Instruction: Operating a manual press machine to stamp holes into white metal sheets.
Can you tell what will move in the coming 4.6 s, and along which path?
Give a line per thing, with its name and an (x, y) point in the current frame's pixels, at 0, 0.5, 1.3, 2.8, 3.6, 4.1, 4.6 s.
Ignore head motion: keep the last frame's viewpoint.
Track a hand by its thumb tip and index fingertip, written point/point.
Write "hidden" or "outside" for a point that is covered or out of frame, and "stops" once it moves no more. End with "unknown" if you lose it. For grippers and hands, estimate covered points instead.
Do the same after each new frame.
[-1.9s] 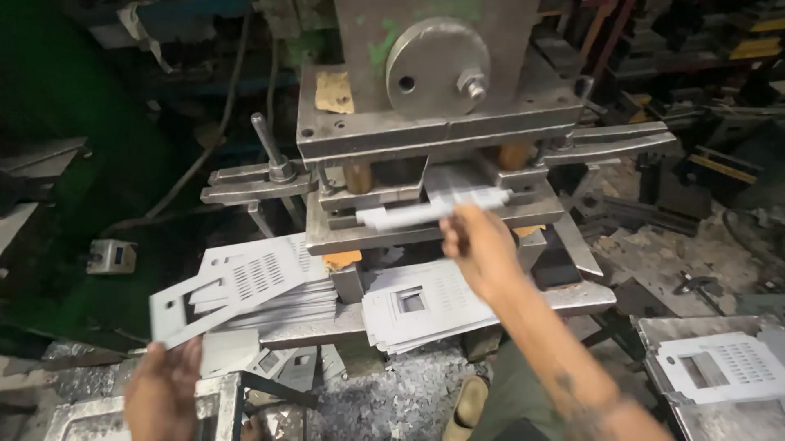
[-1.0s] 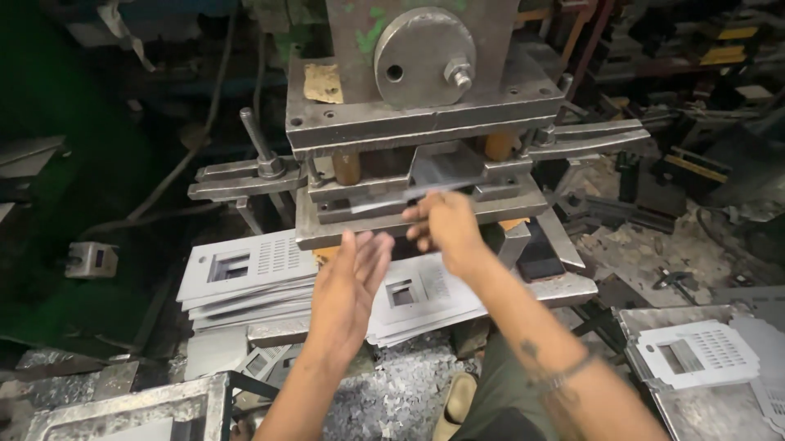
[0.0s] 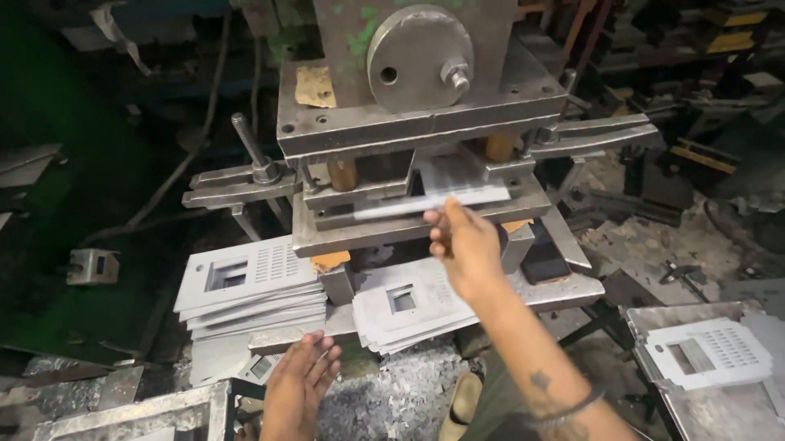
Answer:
white slotted metal sheet: (435, 196) (436, 164) (433, 169) (427, 291) stops
white slotted metal sheet: (247, 271) (247, 271) (247, 271) (276, 281) (432, 163) (430, 171) (431, 169)
left hand: (304, 341)/(320, 337) (309, 351)/(324, 347) (199, 349)/(209, 347) (188, 329)/(208, 328) (339, 327)/(353, 321) (204, 367)/(205, 372) (178, 302)/(185, 308)
right hand: (453, 203)/(443, 210) (435, 182)/(421, 191) (436, 193)/(426, 184) (459, 326)/(449, 342) (429, 179)/(412, 183) (432, 191)/(421, 182) (434, 190)/(423, 182)

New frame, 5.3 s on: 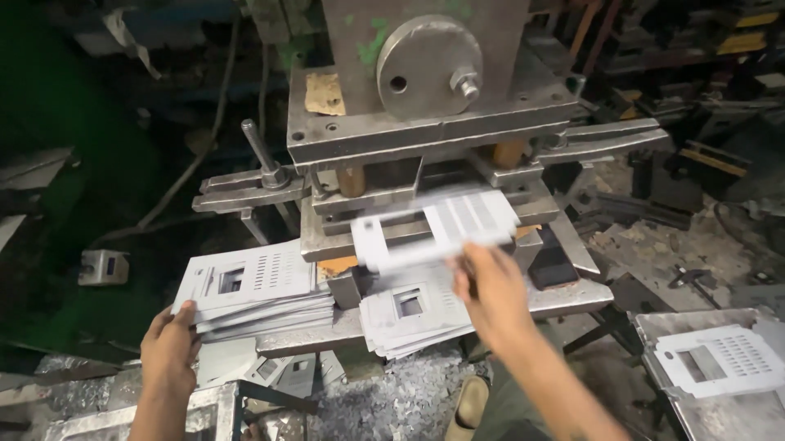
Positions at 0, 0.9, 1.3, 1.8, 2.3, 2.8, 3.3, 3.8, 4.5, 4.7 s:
white slotted metal sheet: (434, 228) (432, 299) (432, 299) (432, 299) (432, 299) (432, 299) (432, 299) (432, 299) hidden hidden
white slotted metal sheet: (249, 277) (214, 291) (364, 259) (422, 188) (440, 177) (439, 176) (438, 169) (437, 182) (446, 293) (437, 298)
white slotted metal sheet: hidden (251, 277) (251, 277) (251, 277) (251, 277) (251, 277) (251, 277) (239, 288) (217, 306) (366, 288)
left hand: (189, 304)/(185, 305) (135, 339)/(140, 337) (268, 310)/(285, 307) (359, 269)/(374, 258) (306, 339)/(319, 330) (317, 341)/(329, 332) (181, 288)/(149, 293) (161, 333)/(174, 336) (133, 367)/(147, 359) (267, 315)/(284, 312)
right hand: (470, 246)/(466, 256) (512, 371)/(421, 362) (415, 327)/(404, 309) (450, 189)/(443, 182) (457, 192)/(454, 192) (442, 195)/(437, 185) (442, 193)/(435, 183) (442, 192)/(436, 182) (486, 326)/(471, 339) (461, 338)/(444, 350)

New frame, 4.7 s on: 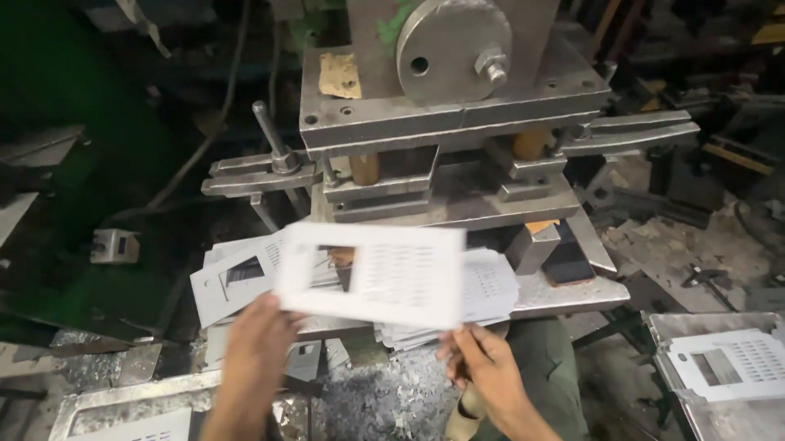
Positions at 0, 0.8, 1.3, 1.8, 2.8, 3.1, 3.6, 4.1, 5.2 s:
white slotted metal sheet: (370, 274) (448, 161) (451, 161) (452, 166) (441, 279) (441, 287) stops
white slotted metal sheet: (251, 271) (251, 271) (251, 271) (251, 271) (255, 277) (441, 225) (452, 159) (453, 158) (450, 178)
left hand: (271, 299)/(288, 297) (342, 338)/(356, 333) (274, 401)/(287, 395) (170, 340)/(212, 328) (173, 322)/(194, 321) (360, 252)/(377, 251) (352, 303)/(369, 300) (227, 347)/(246, 348) (198, 304)/(214, 312)
right hand: (464, 327)/(447, 338) (446, 181)/(431, 189) (452, 186)/(442, 180) (449, 185)/(438, 179) (471, 310)/(460, 323) (451, 281)/(437, 279) (448, 173)/(436, 185) (458, 181)/(447, 176) (468, 179)/(467, 186)

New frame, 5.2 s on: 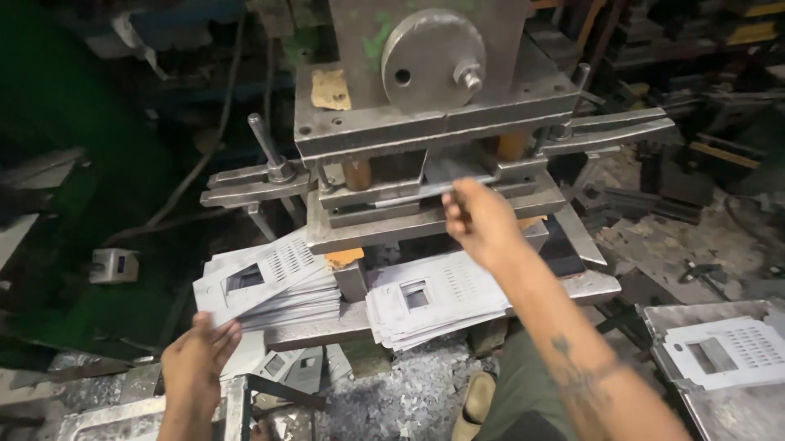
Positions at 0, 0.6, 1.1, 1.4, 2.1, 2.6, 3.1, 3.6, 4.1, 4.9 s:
white slotted metal sheet: (439, 181) (439, 289) (439, 289) (439, 289) (439, 289) (439, 289) (439, 289) hidden hidden hidden
white slotted metal sheet: (263, 274) (235, 296) (406, 248) (445, 191) (444, 162) (442, 164) (443, 166) (448, 272) (437, 285) (437, 285)
white slotted metal sheet: hidden (260, 276) (260, 276) (260, 276) (260, 276) (260, 276) (260, 271) (231, 295) (431, 219) (440, 162)
left hand: (200, 313)/(215, 321) (154, 337)/(170, 342) (312, 275)/(337, 274) (359, 233)/(392, 226) (269, 361)/(283, 354) (169, 342)/(216, 332) (201, 319)/(219, 315) (178, 364)/(189, 353) (360, 254)/(372, 252) (247, 338)/(250, 336)
right hand: (458, 183)/(458, 189) (464, 325)/(456, 344) (453, 310)/(434, 304) (455, 219)/(440, 218) (453, 185)/(441, 174) (444, 187)/(435, 179) (445, 170)/(438, 162) (481, 305)/(473, 310) (455, 271)/(439, 262) (447, 187)/(436, 176)

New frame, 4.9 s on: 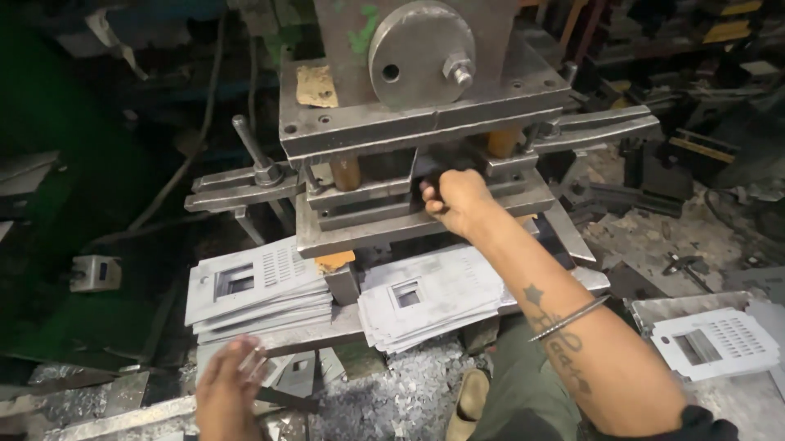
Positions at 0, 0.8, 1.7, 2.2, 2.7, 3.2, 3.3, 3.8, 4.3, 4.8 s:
white slotted metal sheet: (432, 164) (440, 171) (434, 284) (434, 294) stops
white slotted metal sheet: (254, 276) (254, 276) (254, 276) (254, 276) (254, 276) (254, 276) (254, 276) (254, 276) (254, 276) (195, 285)
left hand: (238, 344)/(242, 341) (301, 313)/(283, 236) (293, 324)/(286, 236) (262, 349)/(250, 252) (241, 348)/(249, 259) (234, 339)/(243, 255) (237, 338)/(248, 249) (228, 337)/(240, 258) (234, 331)/(188, 259) (97, 307)/(134, 308)
right hand: (438, 188)/(427, 178) (442, 186)/(431, 177) (469, 309)/(458, 320) (472, 386)/(464, 400) (456, 396)/(456, 402) (452, 409)/(453, 411) (451, 410)/(450, 413) (442, 411)/(445, 411) (436, 417)/(438, 417) (433, 381)/(428, 385)

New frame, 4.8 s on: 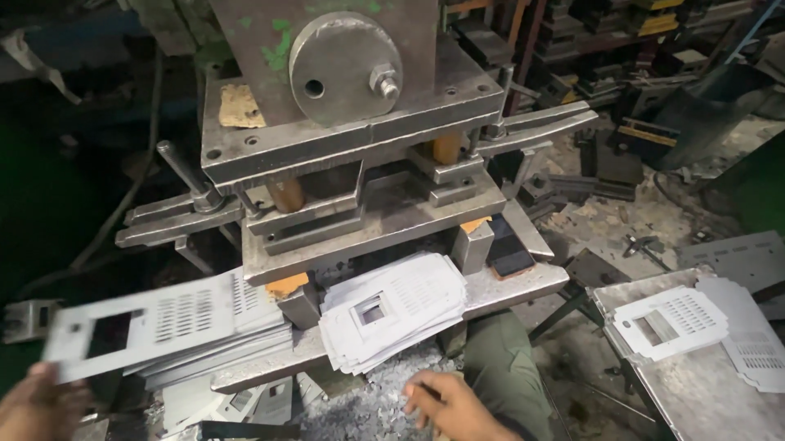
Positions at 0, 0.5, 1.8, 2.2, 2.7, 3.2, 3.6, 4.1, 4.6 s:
white slotted metal sheet: (147, 325) (372, 274) (374, 176) (380, 172) (375, 172) (376, 181) (359, 225) (368, 326) (368, 326)
white slotted metal sheet: (251, 300) (251, 300) (251, 300) (251, 300) (251, 300) (209, 314) (209, 335) (214, 280) (397, 260)
left hand: (43, 360)/(88, 354) (280, 315)/(299, 305) (280, 339)/(242, 262) (279, 345)/(248, 263) (279, 345)/(246, 261) (277, 336)/(256, 276) (216, 370)/(230, 312) (181, 343)/(189, 297) (266, 333)/(231, 271)
right hand: (410, 392)/(406, 397) (396, 307)/(377, 326) (389, 194)/(379, 188) (389, 192)/(378, 187) (389, 193)/(377, 188) (389, 192)/(372, 183) (406, 215)/(406, 225) (403, 341)/(398, 353) (454, 261)/(443, 257)

